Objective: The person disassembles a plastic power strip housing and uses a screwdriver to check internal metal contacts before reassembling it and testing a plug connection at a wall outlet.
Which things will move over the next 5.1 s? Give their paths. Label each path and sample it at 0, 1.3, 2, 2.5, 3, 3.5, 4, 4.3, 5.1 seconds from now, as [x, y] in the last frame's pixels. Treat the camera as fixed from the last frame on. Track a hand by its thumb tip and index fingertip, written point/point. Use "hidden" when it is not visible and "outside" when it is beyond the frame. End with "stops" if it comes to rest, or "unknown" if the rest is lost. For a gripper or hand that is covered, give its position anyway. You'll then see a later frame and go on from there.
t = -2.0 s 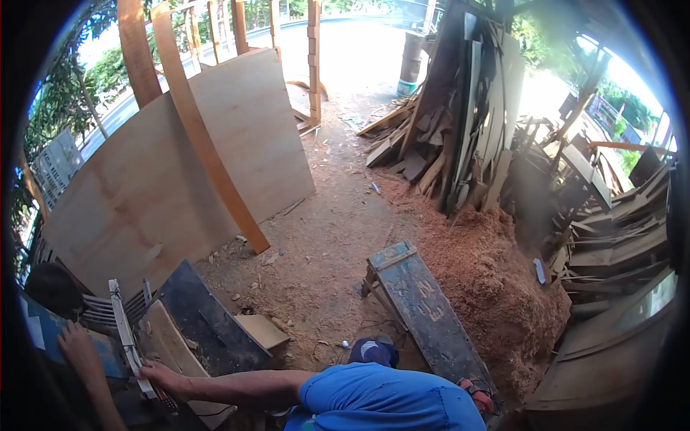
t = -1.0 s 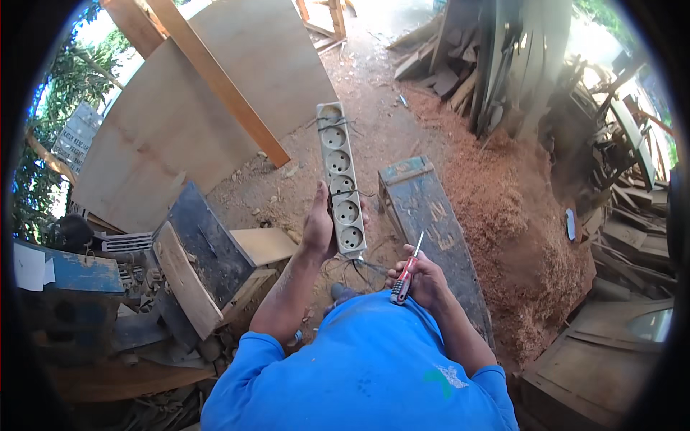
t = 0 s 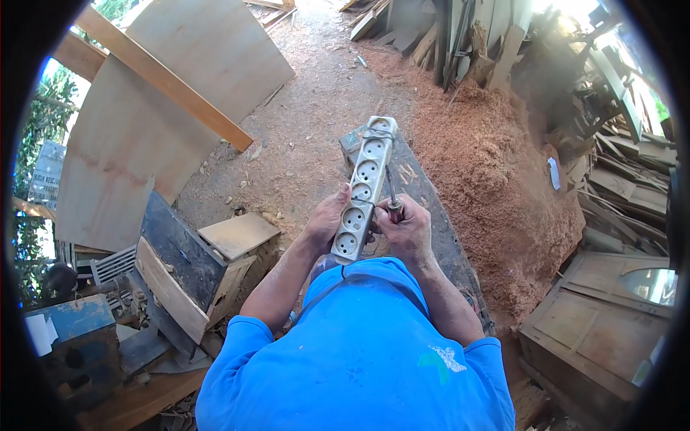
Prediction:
white power strip base with metal contacts: [363, 191] [343, 186] [359, 177] [361, 191] [365, 200] [356, 187] [328, 143] [331, 143] [354, 149]
white six-socket power strip cover: [363, 187] [351, 185] [362, 175] [361, 188] [364, 197] [356, 183] [335, 143] [338, 143] [349, 144]
red-handled screwdriver: [394, 199] [348, 213] [359, 217] [359, 209] [365, 216] [365, 202] [356, 190] [352, 195] [363, 203]
left hand: [343, 184]/[370, 193] [330, 221]/[349, 210] [364, 225]/[354, 190] [358, 228]/[350, 201] [359, 235]/[355, 208] [355, 203]/[355, 204] [323, 144]/[347, 142] [324, 147]/[352, 141] [341, 150]/[356, 146]
right hand: [379, 211]/[384, 208] [352, 213]/[357, 208] [363, 215]/[364, 207] [359, 226]/[360, 221] [356, 237]/[355, 234] [356, 213]/[358, 207] [359, 204]/[358, 178] [351, 204]/[350, 183] [363, 213]/[363, 190]

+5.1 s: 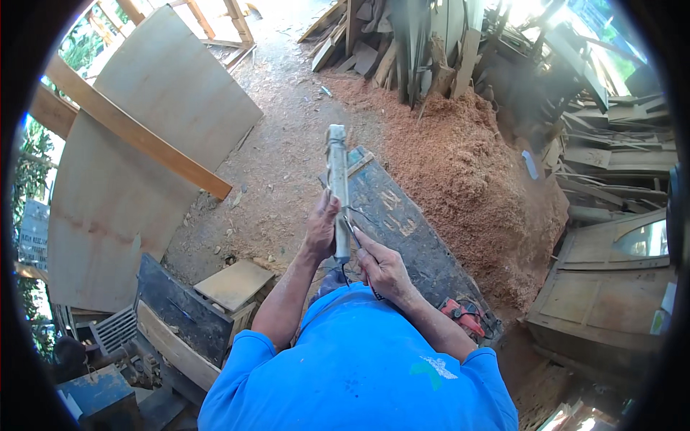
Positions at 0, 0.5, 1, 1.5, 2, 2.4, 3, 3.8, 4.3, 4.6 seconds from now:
white power strip base with metal contacts: [340, 194] [350, 192] [348, 189] [356, 184] [368, 212] [376, 224] [381, 224] [375, 222] [375, 228] [369, 224]
white six-socket power strip cover: [334, 190] [344, 190] [348, 187] [365, 183] [369, 208] [377, 222] [376, 219] [375, 219] [375, 227] [376, 220]
red-handled screwdriver: [359, 246] [365, 251] [371, 248] [377, 232] [389, 241] [399, 248] [414, 259] hidden hidden hidden
left hand: [328, 198]/[340, 189] [338, 199]/[342, 185] [339, 205]/[333, 179] [350, 209]/[338, 179] [366, 240]/[353, 204] [372, 251]/[373, 227] [364, 226]/[379, 222] [370, 193]/[385, 191] [373, 196]/[383, 191] [381, 211]/[372, 194]
right hand: [361, 256]/[356, 233] [367, 250]/[360, 227] [373, 248]/[368, 219] [378, 235]/[378, 212] [368, 245]/[369, 241] [386, 249]/[376, 260] [416, 231]/[416, 209] [405, 217]/[406, 198] [397, 212]/[399, 219] [392, 205]/[395, 217]

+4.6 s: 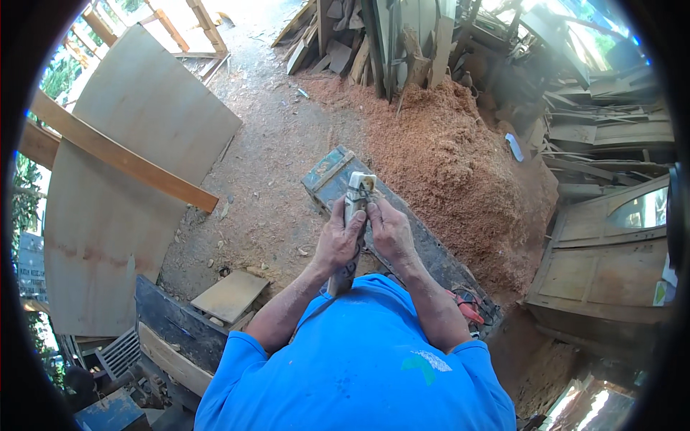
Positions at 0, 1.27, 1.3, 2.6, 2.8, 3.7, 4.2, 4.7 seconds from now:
white power strip base with metal contacts: [350, 226] [347, 247] [343, 249] [298, 229] [289, 235] [282, 238] [288, 226] [299, 229]
white six-socket power strip cover: [357, 222] [347, 243] [344, 245] [352, 207] [381, 205] [395, 236] [376, 221] [376, 221]
red-handled screwdriver: hidden [395, 220] [396, 219] [377, 266] [385, 254] [406, 222] [367, 255] [373, 238]
left hand: [360, 212]/[351, 195] [336, 213]/[363, 224] [332, 211]/[361, 224] [267, 203]/[294, 196] [253, 211]/[282, 197] [238, 223]/[265, 200] [242, 217]/[272, 190] [323, 283]/[310, 257]
right hand: [372, 205]/[376, 216] [377, 209]/[373, 201] [377, 208]/[372, 202] [350, 236]/[345, 220] [392, 214]/[371, 208] [397, 232]/[401, 226] [350, 272]/[348, 245] [350, 258]/[351, 237]

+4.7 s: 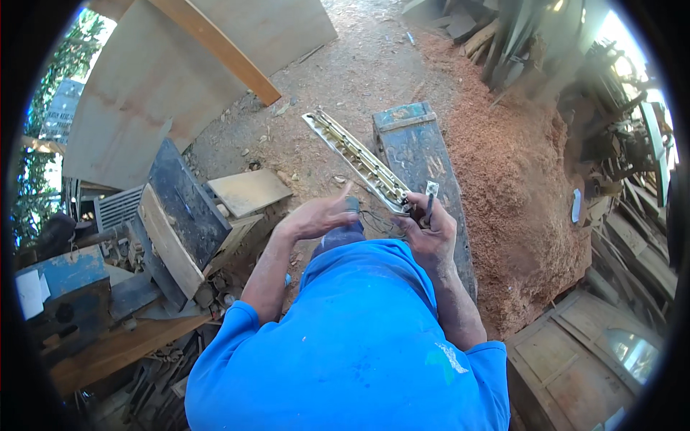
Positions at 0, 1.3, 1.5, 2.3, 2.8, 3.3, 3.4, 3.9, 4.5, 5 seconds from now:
white power strip base with metal contacts: [358, 161] [304, 192] [303, 199] [311, 201] [340, 191] [346, 190] [347, 192] [336, 186] [350, 195] [350, 192]
red-handled screwdriver: [428, 210] [399, 249] [398, 237] [413, 224] [412, 233] [405, 220] [407, 223] [411, 227] [413, 225] [444, 249]
left hand: [350, 226]/[349, 193] [350, 227]/[347, 167] [356, 232]/[349, 174] [366, 240]/[374, 191] [365, 251]/[386, 208] [371, 242]/[385, 205] [374, 245]/[390, 208] [367, 238]/[385, 199] [364, 235]/[380, 199] [351, 209]/[370, 177]
right hand: [395, 217]/[407, 196] [391, 223]/[393, 210] [390, 220]/[393, 210] [408, 223]/[408, 213] [401, 243]/[392, 232] [402, 241]/[397, 231] [403, 240]/[398, 232] [406, 236]/[407, 227] [405, 243]/[399, 234] [420, 246]/[412, 238]

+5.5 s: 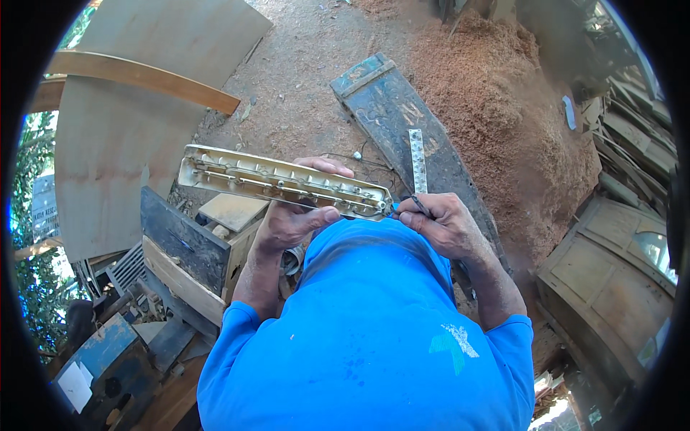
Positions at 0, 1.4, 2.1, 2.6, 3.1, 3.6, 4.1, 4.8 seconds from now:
white power strip base with metal contacts: [286, 182] [304, 208] [296, 154] [274, 183] [284, 193] [288, 192] [297, 169] [297, 157]
red-handled screwdriver: [423, 207] [413, 230] [399, 203] [409, 182] [386, 178] [392, 184] [432, 195] [390, 199]
left hand: [339, 214]/[334, 166] [345, 235]/[340, 195] [344, 195]/[349, 149] [342, 198]/[324, 152] [349, 212]/[339, 162] [360, 220]/[348, 163] [354, 220]/[357, 167] [336, 210]/[350, 163]
right hand: [403, 217]/[397, 212] [406, 236]/[404, 232] [401, 207]/[390, 192] [411, 195]/[407, 190] [407, 199]/[411, 190] [394, 202]/[399, 170] [406, 202]/[402, 177] [391, 209]/[396, 202]

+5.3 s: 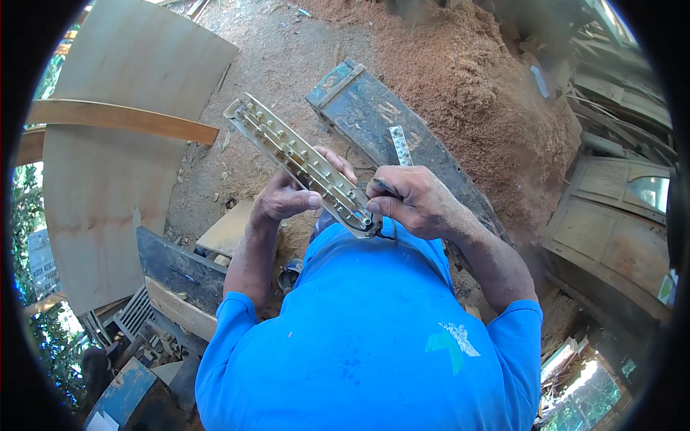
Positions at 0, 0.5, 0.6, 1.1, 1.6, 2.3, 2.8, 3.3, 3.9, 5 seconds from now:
white power strip base with metal contacts: [302, 164] [352, 167] [357, 170] [357, 176] [372, 169] [378, 155] [376, 154] [380, 163] [371, 135] [364, 142]
red-handled screwdriver: [387, 189] [409, 206] [414, 207] [417, 215] [409, 212] [438, 194] [439, 198] [444, 194] [442, 205] [435, 200]
left hand: [320, 202]/[342, 161] [330, 166]/[389, 157] [336, 164]/[395, 157] [340, 170]/[394, 160] [352, 160]/[402, 166] [360, 157]/[402, 155] [357, 153]/[401, 153] [363, 159]/[403, 158] [358, 154]/[393, 143] [351, 149]/[385, 139]
right hand: [371, 208]/[376, 198] [377, 216]/[383, 222] [381, 215]/[389, 222] [385, 225]/[393, 232] [379, 220]/[389, 219] [400, 202]/[404, 193] [402, 197]/[404, 186] [405, 193]/[405, 185] [410, 204]/[405, 191] [407, 195]/[407, 174]

